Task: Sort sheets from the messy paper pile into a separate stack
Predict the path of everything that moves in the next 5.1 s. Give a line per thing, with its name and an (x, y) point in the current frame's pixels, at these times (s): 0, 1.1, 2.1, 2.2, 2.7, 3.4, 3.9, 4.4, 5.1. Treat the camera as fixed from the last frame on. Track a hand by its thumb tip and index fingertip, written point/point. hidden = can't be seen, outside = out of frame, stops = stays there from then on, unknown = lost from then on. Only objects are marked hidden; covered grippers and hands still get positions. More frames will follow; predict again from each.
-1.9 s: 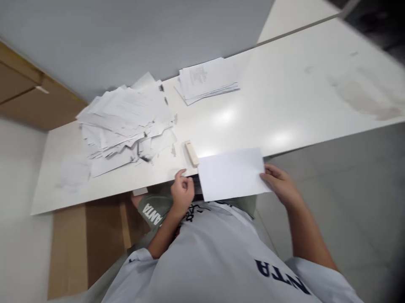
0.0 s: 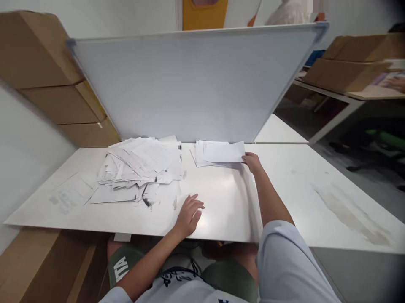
printed paper sheets: hidden (168, 165) (256, 238) (258, 238) (322, 256) (267, 240) (254, 235) (253, 264) (220, 270)
single printed sheet: hidden hidden hidden hidden (240, 239) (148, 169) stops
left hand: (199, 212)/(204, 212) (170, 177)/(173, 176) (235, 234)/(230, 214) (235, 233)/(229, 212) (221, 245)/(230, 232) (150, 191)/(141, 168) (233, 246)/(223, 223) (226, 250)/(224, 236) (180, 244)/(180, 234)
right hand: (241, 154)/(240, 154) (256, 213)/(252, 209) (286, 254)/(284, 247) (289, 254)/(285, 250) (343, 287)/(350, 287) (296, 255)/(304, 253) (278, 243)/(286, 238) (291, 255)/(290, 254) (250, 264)/(249, 255)

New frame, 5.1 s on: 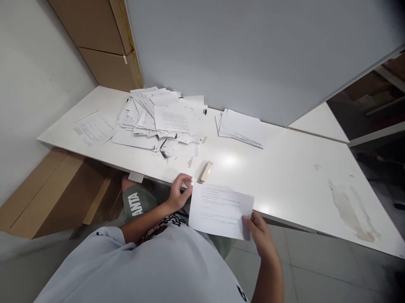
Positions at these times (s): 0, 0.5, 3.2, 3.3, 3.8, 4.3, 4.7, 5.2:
printed paper sheets: (221, 212) (227, 207) (242, 125) stops
paper sheets with dense text: hidden hidden (174, 115) (175, 119) (186, 135) (187, 137) (184, 135) (183, 137)
left hand: (192, 187)/(192, 180) (220, 157)/(222, 155) (179, 132)/(179, 122) (175, 131)/(177, 129) (181, 149)/(188, 144) (181, 152)/(193, 145) (184, 149)/(194, 140) (172, 147)/(182, 142)
right hand: (244, 215)/(244, 210) (245, 216)/(245, 211) (267, 170)/(268, 169) (261, 165)/(261, 163) (207, 135)/(210, 130) (211, 135)/(214, 129) (208, 140)/(208, 132) (207, 140)/(206, 131)

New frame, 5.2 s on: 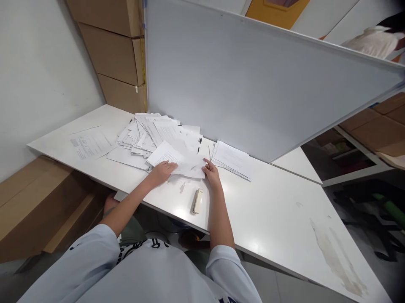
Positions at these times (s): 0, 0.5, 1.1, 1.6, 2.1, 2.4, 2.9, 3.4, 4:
paper sheets with dense text: (180, 162) (197, 168) (238, 208) (275, 232) (271, 229) (233, 254) (223, 251) (223, 248) (224, 240)
left hand: (168, 171)/(178, 167) (189, 181)/(203, 173) (201, 193)/(197, 172) (236, 216)/(241, 212) (233, 209)/(237, 202) (205, 222)/(210, 202) (186, 207)/(188, 194) (211, 190)/(214, 182) (211, 193)/(218, 191)
right hand: (203, 168)/(202, 159) (214, 179)/(204, 169) (244, 213)/(244, 211) (270, 240)/(274, 237) (274, 237)/(277, 239) (247, 259)/(242, 249) (242, 264)/(239, 251) (242, 259)/(239, 245) (241, 257)/(238, 247)

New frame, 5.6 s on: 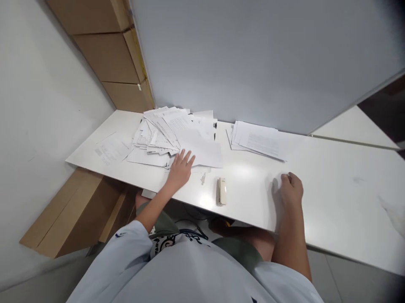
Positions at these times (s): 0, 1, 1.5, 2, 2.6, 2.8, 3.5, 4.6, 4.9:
paper sheets with letterhead: (199, 152) (256, 180) (278, 213) (263, 204) (296, 206) (291, 203) (245, 239) (250, 226) (290, 222)
left hand: (188, 170)/(194, 158) (258, 194)/(249, 199) (239, 183)/(238, 181) (230, 181)/(238, 186) (265, 204)/(267, 196) (259, 201)/(259, 191) (214, 225)/(209, 212) (231, 187)/(236, 181) (237, 188)/(235, 174)
right hand: (282, 179)/(282, 175) (287, 210)/(266, 193) (353, 231)/(360, 208) (321, 204)/(310, 197) (330, 214)/(328, 207) (323, 216)/(327, 204) (278, 251)/(272, 244) (279, 231)/(277, 226) (329, 233)/(331, 231)

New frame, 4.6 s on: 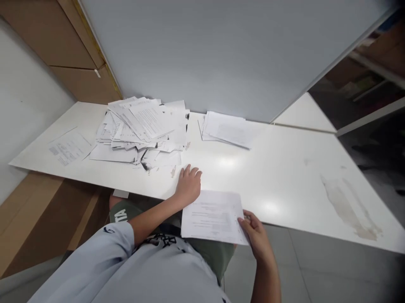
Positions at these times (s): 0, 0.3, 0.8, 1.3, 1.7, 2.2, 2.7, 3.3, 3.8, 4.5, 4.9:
paper sheets with letterhead: (213, 217) (246, 209) (239, 131) (232, 134) stops
paper sheets with lines of text: (151, 119) (151, 119) (148, 128) (161, 136) (163, 136) (191, 159) (221, 179) (218, 175) (210, 173) (206, 174) (218, 183)
mostly blank white sheet: hidden hidden hidden hidden hidden hidden (204, 152) (188, 144) (182, 146) (179, 149) (146, 118)
left hand: (197, 182)/(202, 175) (201, 182)/(200, 169) (154, 145)/(146, 133) (163, 153)/(168, 152) (170, 153)/(171, 154) (194, 176)/(199, 171) (186, 166)/(176, 154) (169, 155)/(165, 150) (172, 160)/(167, 151) (166, 160)/(164, 154) (127, 130)/(117, 125)
right hand: (236, 218)/(237, 214) (274, 214)/(277, 212) (251, 136)/(252, 134) (233, 162)/(235, 156) (229, 164)/(227, 163) (227, 170)/(210, 165) (231, 191)/(237, 179) (231, 189)/(233, 181) (222, 181)/(224, 176) (217, 183)/(223, 179) (233, 194)/(241, 188)

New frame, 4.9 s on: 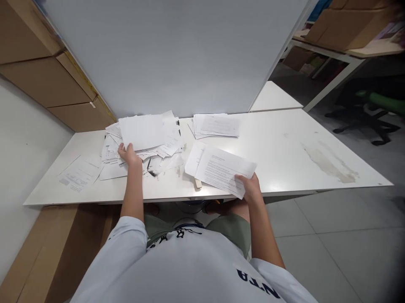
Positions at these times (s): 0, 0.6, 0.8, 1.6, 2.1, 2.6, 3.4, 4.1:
paper sheets with lines of text: (220, 169) (258, 176) (254, 174) (236, 200) (227, 207) (227, 201) (227, 202) (248, 143)
mostly blank white sheet: (142, 132) (144, 141) stops
left hand: (132, 145)/(123, 142) (223, 165)/(220, 156) (224, 170)/(224, 164) (208, 197)/(203, 189) (200, 201)/(195, 194) (212, 166)/(206, 157) (207, 171)/(214, 169) (189, 171)/(190, 164)
right hand: (235, 175)/(241, 169) (268, 182)/(275, 178) (269, 179)/(274, 175) (259, 203)/(255, 196) (249, 206)/(247, 197) (248, 197)/(251, 184) (247, 199)/(251, 188) (266, 149)/(266, 145)

